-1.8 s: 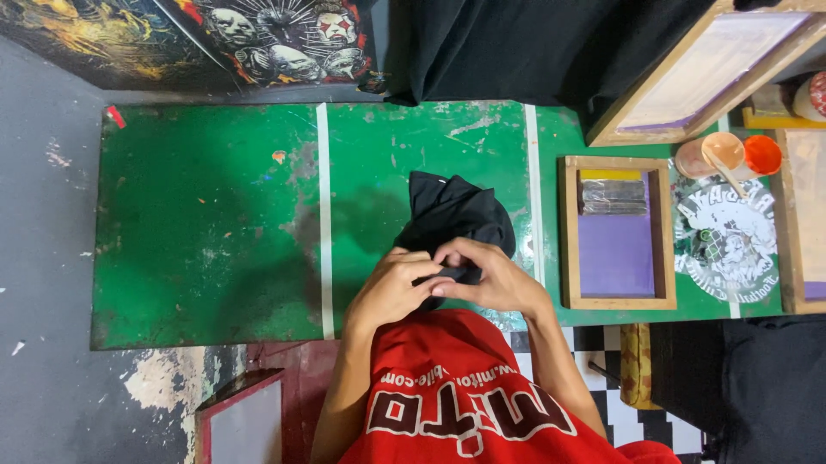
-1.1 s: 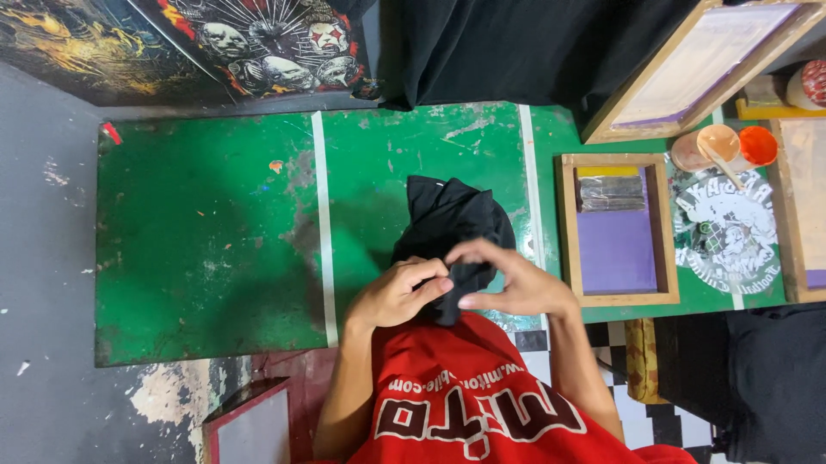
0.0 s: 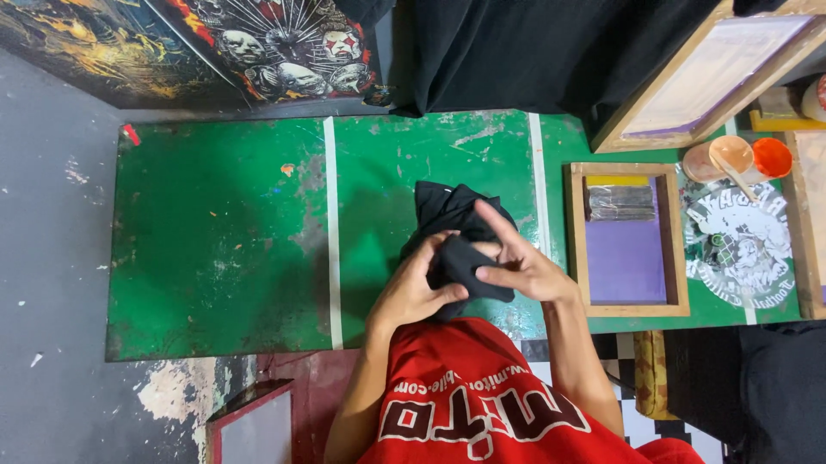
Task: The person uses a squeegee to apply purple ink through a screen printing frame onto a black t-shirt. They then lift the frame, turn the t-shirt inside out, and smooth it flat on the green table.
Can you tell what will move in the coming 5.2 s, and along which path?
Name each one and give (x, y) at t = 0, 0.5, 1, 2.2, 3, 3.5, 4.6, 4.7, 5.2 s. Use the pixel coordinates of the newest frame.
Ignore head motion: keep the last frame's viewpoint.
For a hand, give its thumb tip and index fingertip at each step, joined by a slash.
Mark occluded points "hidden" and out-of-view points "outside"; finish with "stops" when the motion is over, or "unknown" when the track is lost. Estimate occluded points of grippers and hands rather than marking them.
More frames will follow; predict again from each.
black t-shirt: (457, 245) (455, 248) (455, 247) (368, 223) (357, 211) (350, 207) (349, 204) (351, 201) (356, 200)
left hand: (466, 286)/(449, 232) (408, 262)/(386, 232) (430, 283)/(400, 247) (387, 258)/(360, 246) (341, 224)/(332, 196) (411, 263)/(411, 251) (417, 245)/(419, 236) (419, 241)/(419, 233) (402, 217)/(402, 210)
right hand: (481, 278)/(476, 205) (520, 219)/(540, 189) (461, 270)/(476, 219) (453, 279)/(458, 263) (450, 262)/(451, 246) (437, 256)/(436, 248) (429, 247)/(432, 243) (431, 245)/(434, 240) (440, 254)/(444, 252)

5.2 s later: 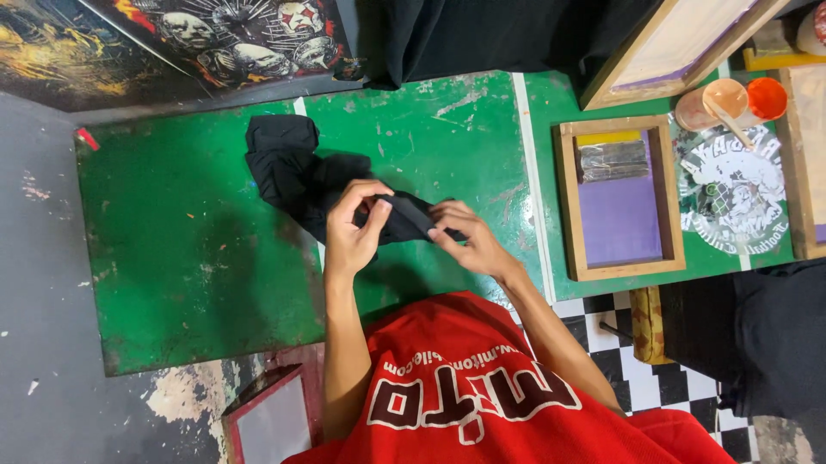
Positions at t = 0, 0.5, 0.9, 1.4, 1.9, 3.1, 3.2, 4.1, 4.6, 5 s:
black t-shirt: (338, 187) (348, 188) (377, 203) (363, 201) (351, 201) (367, 222) (381, 227) (409, 226) stops
left hand: (387, 202)/(387, 195) (414, 240)/(394, 239) (392, 253)/(382, 237) (425, 250)/(416, 245) (421, 247)/(417, 246) (414, 275)/(398, 280) (400, 288)/(397, 281) (429, 285)/(422, 288) (437, 282)/(429, 281) (417, 285)/(409, 285)
right hand: (431, 236)/(435, 233) (420, 250)/(420, 245) (510, 230)/(503, 215) (481, 229)/(472, 218) (417, 268)/(407, 226) (452, 247)/(452, 239) (506, 207)/(506, 205) (445, 276)/(446, 273) (437, 297)/(431, 269) (441, 289)/(443, 286)

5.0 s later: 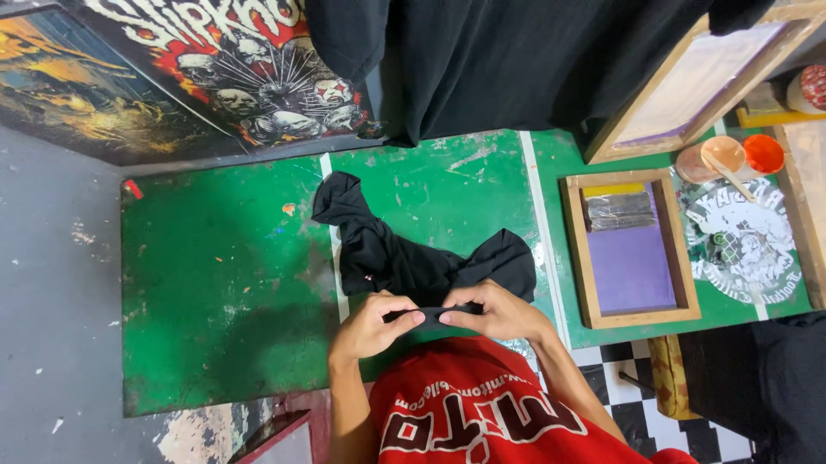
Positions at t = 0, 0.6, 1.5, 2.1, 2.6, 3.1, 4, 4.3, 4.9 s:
black t-shirt: (416, 263) (409, 258) (399, 262) (405, 261) (403, 263) (393, 258) stops
left hand: (421, 316)/(414, 317) (440, 314)/(440, 299) (433, 312)/(425, 305) (412, 317)/(403, 306) (381, 317)/(392, 290) (414, 318)/(407, 313) (431, 311)/(425, 305) (423, 321)/(417, 304) (415, 291)/(401, 269)
right hand: (445, 319)/(447, 317) (448, 308)/(442, 303) (452, 306)/(460, 308) (466, 305)/(477, 309) (468, 303)/(480, 306) (457, 296)/(469, 297) (450, 296)/(462, 294) (449, 307)/(459, 305) (445, 290)/(458, 292)

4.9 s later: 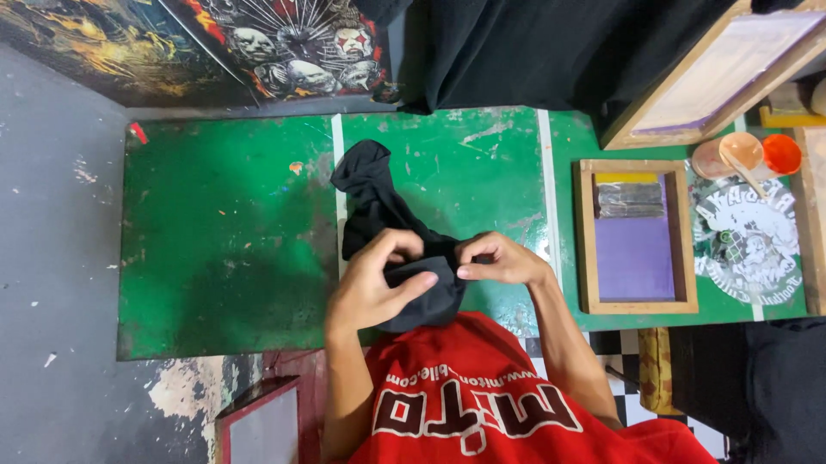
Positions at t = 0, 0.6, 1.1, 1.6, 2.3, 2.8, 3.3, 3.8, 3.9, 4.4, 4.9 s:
black t-shirt: (403, 237) (406, 232) (405, 227) (407, 234) (408, 235) (410, 240) (419, 254) (436, 265) (438, 275) (471, 343) (471, 239)
left hand: (431, 274)/(417, 250) (451, 293)/(429, 240) (453, 280)/(441, 243) (426, 285)/(424, 282) (454, 296)/(434, 266) (439, 313)/(434, 310) (415, 344)/(408, 327) (415, 350)/(391, 337) (407, 367)/(381, 355) (330, 449)/(307, 428) (348, 220)/(320, 219)
right hand: (457, 276)/(469, 279) (458, 263)/(475, 272) (460, 261)/(476, 267) (455, 270)/(451, 265) (445, 280)/(444, 274) (460, 291)/(461, 284) (493, 298)/(492, 287) (489, 312)/(496, 300) (498, 320)/(503, 304) (567, 352)/(561, 334) (543, 248)/(547, 245)

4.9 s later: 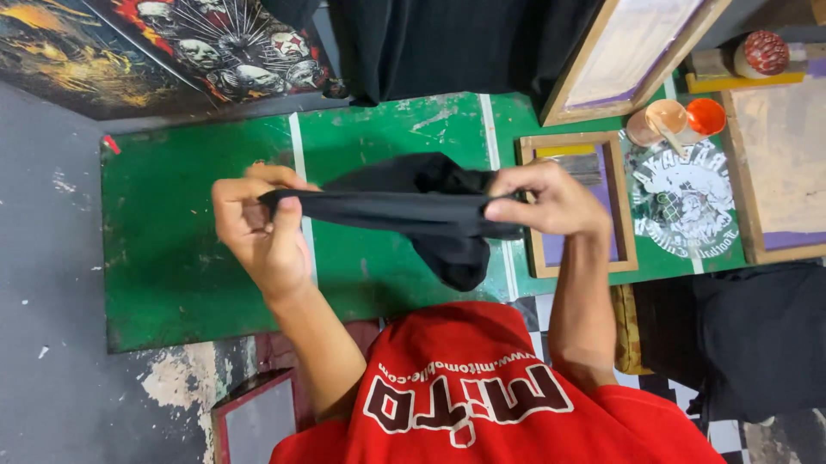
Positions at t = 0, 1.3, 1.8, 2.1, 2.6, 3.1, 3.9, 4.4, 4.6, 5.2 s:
black t-shirt: (419, 209) (364, 189) (379, 207) (399, 244) (414, 263) (401, 260) (407, 265) (414, 294) (409, 251) (401, 168)
left hand: (290, 195)/(264, 196) (333, 213)/(313, 201) (381, 279)/(358, 244) (376, 263)/(340, 252) (365, 292)/(357, 279) (370, 304)/(378, 280) (309, 266)/(299, 229) (323, 305)/(315, 297) (287, 230)/(286, 223) (352, 246)/(335, 252)
right hand: (494, 214)/(498, 211) (420, 207)/(422, 196) (413, 250)/(414, 237) (413, 258)/(415, 259) (473, 211)/(456, 229) (404, 266)/(405, 211) (523, 234)/(520, 234) (545, 250)/(545, 246) (546, 168)/(550, 163) (481, 207)/(501, 196)

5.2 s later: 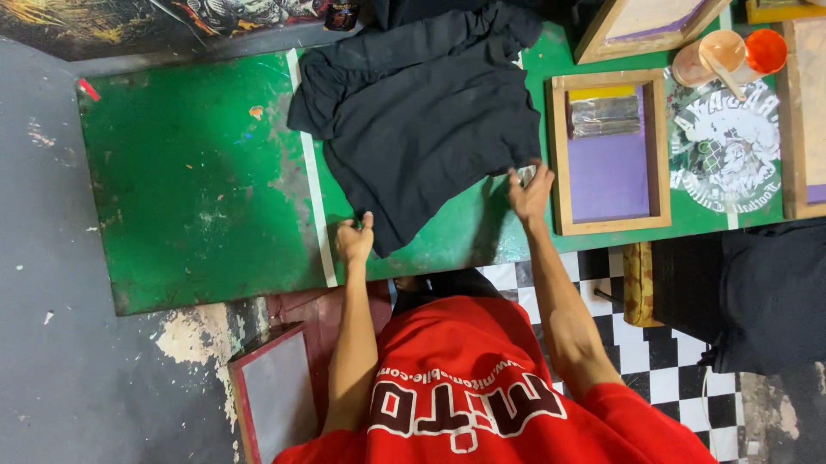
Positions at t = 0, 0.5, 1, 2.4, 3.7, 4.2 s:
black t-shirt: (419, 126) (423, 119) (437, 210) (414, 169) (414, 182) (437, 166)
left hand: (369, 214)/(350, 220) (338, 212)/(337, 221) (356, 275)/(345, 275) (351, 177)/(321, 156) (349, 231)/(344, 236) (388, 245)/(391, 247)
right hand: (509, 173)/(532, 160) (524, 134)/(523, 138) (537, 270)/(541, 278) (497, 135)/(526, 102) (336, 102)/(349, 87) (349, 60)/(360, 63)

